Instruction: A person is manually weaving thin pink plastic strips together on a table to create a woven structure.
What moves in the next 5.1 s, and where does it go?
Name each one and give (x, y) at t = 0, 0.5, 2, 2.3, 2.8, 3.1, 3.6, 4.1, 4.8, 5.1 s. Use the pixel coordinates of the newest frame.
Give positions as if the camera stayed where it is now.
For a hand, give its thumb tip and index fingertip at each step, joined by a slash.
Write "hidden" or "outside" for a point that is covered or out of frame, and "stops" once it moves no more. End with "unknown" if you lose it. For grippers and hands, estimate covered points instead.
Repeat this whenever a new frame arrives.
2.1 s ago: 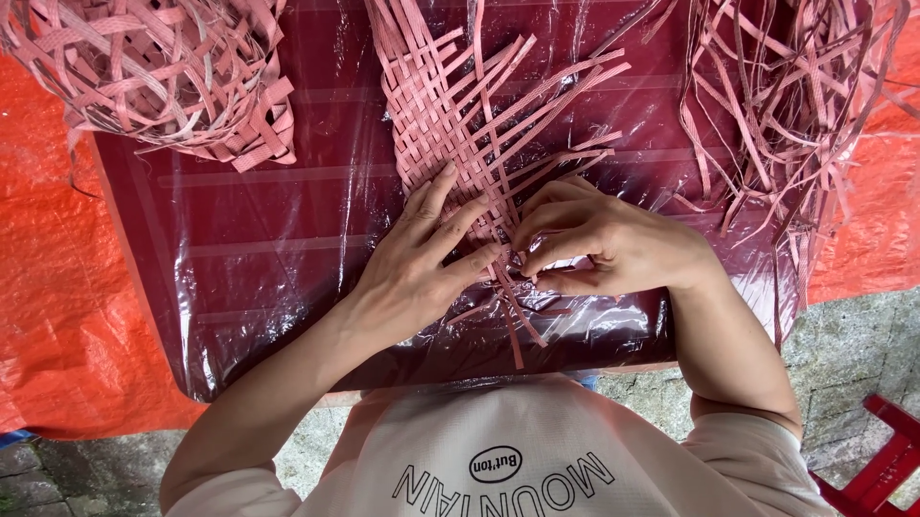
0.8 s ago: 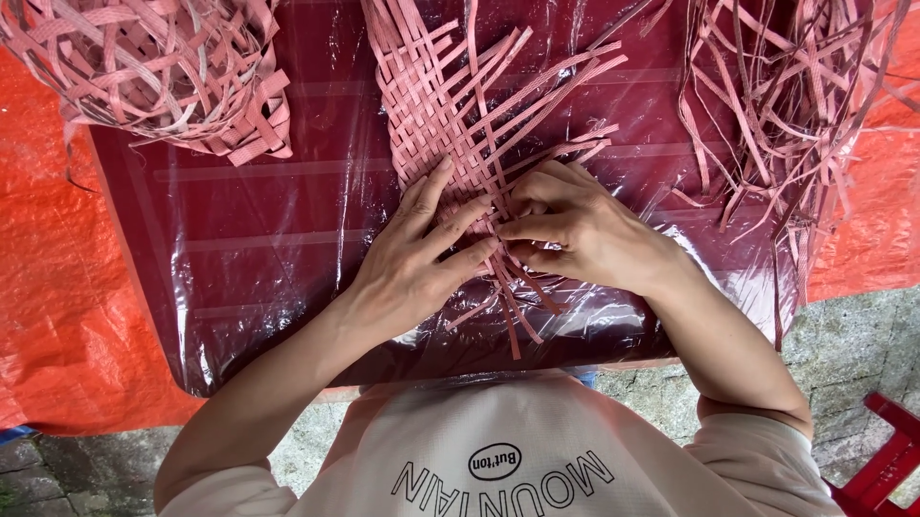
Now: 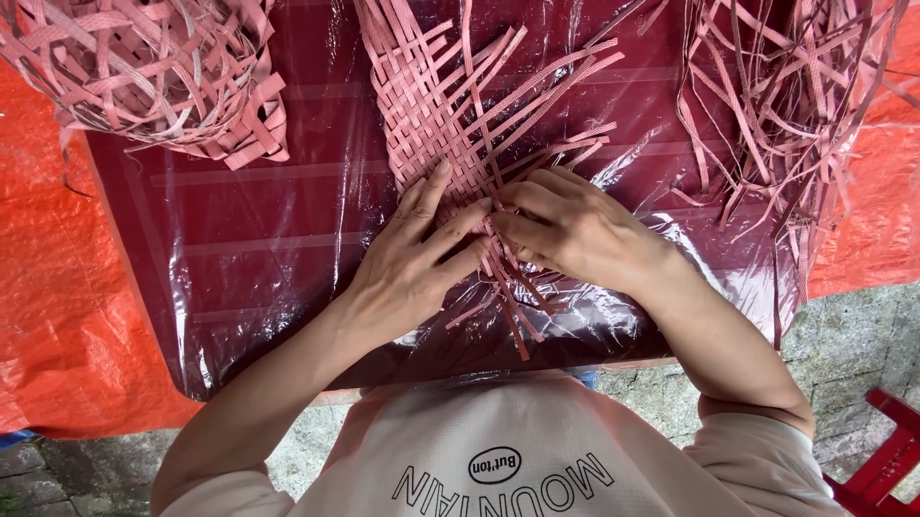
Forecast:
left hand: (445, 254)/(486, 240) (444, 247)/(488, 238) (441, 246)/(491, 233) (456, 254)/(487, 241) (470, 248)/(507, 223) (475, 245)/(502, 226) (461, 249)/(505, 226) (468, 248)/(509, 225) (476, 254)/(505, 236) (469, 254)/(496, 239)
right hand: (503, 235)/(495, 225) (525, 244)/(510, 229) (519, 254)/(500, 235) (514, 249)/(505, 234) (543, 272)/(500, 239) (527, 253)/(509, 245) (524, 239)/(532, 253) (545, 230)/(531, 249) (544, 237)/(531, 257) (543, 231)/(521, 251)

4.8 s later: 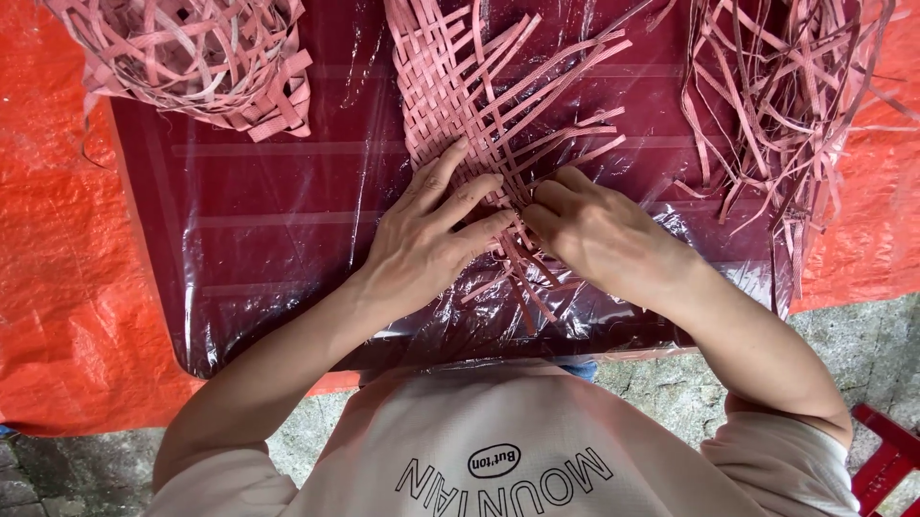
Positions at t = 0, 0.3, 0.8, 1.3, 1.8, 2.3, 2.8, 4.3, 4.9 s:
left hand: (489, 234)/(519, 214) (483, 233)/(511, 216) (487, 234)/(516, 217) (485, 238)/(501, 225) (483, 234)/(501, 223) (486, 240)/(502, 222) (489, 233)/(512, 212) (479, 220)/(468, 226) (481, 219)/(465, 222)
right hand: (555, 219)/(543, 237) (554, 214)/(533, 232) (555, 220)/(537, 232) (536, 214)/(522, 206) (545, 210)/(545, 223) (534, 208)/(535, 213) (535, 225)/(536, 222) (520, 223)/(523, 211) (517, 217)/(527, 209)

